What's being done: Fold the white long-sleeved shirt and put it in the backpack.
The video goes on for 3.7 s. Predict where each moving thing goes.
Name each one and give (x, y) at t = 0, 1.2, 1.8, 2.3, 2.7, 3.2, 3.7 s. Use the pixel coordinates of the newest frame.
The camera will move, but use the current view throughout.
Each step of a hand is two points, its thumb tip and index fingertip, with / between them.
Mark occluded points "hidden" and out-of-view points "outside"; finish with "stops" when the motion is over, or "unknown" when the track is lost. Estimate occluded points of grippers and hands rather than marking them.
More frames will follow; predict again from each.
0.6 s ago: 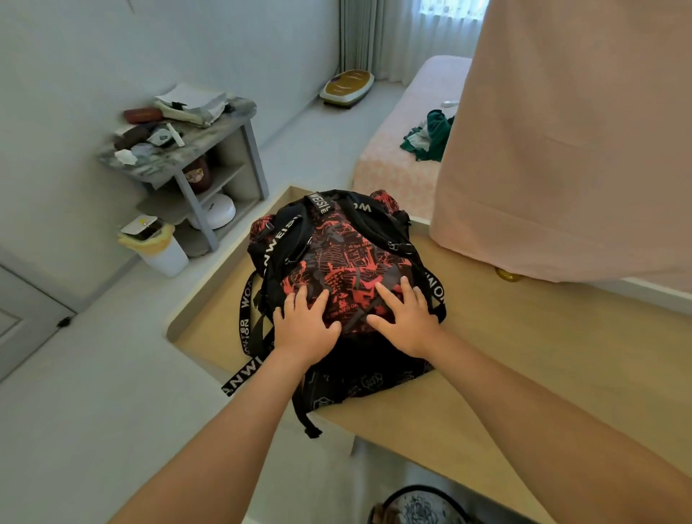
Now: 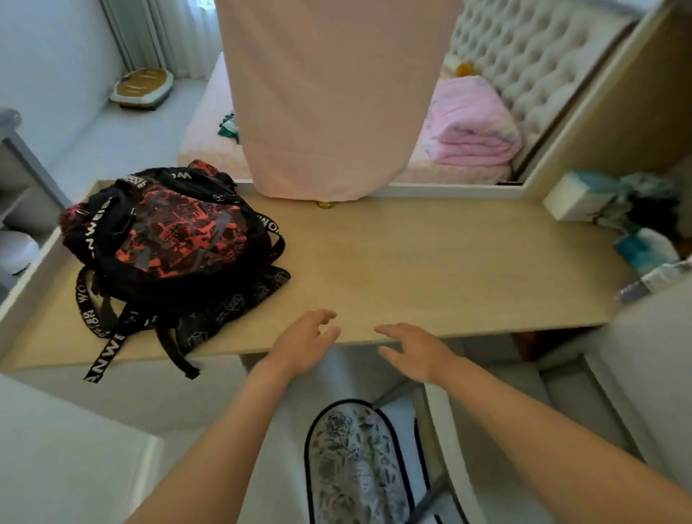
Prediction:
white armchair with beige seat: (492, 454) (617, 506) (630, 513) (614, 449) (605, 436) (577, 398) (569, 365)
left hand: (339, 325)/(336, 312) outside outside outside/(567, 480) (568, 475)/(517, 491) (537, 434)/(508, 437) (536, 378)/(506, 352)
right hand: (380, 346)/(376, 327) outside outside (633, 518)/(623, 467) (646, 477)/(661, 463) (611, 434)/(626, 410) (577, 379)/(616, 348)

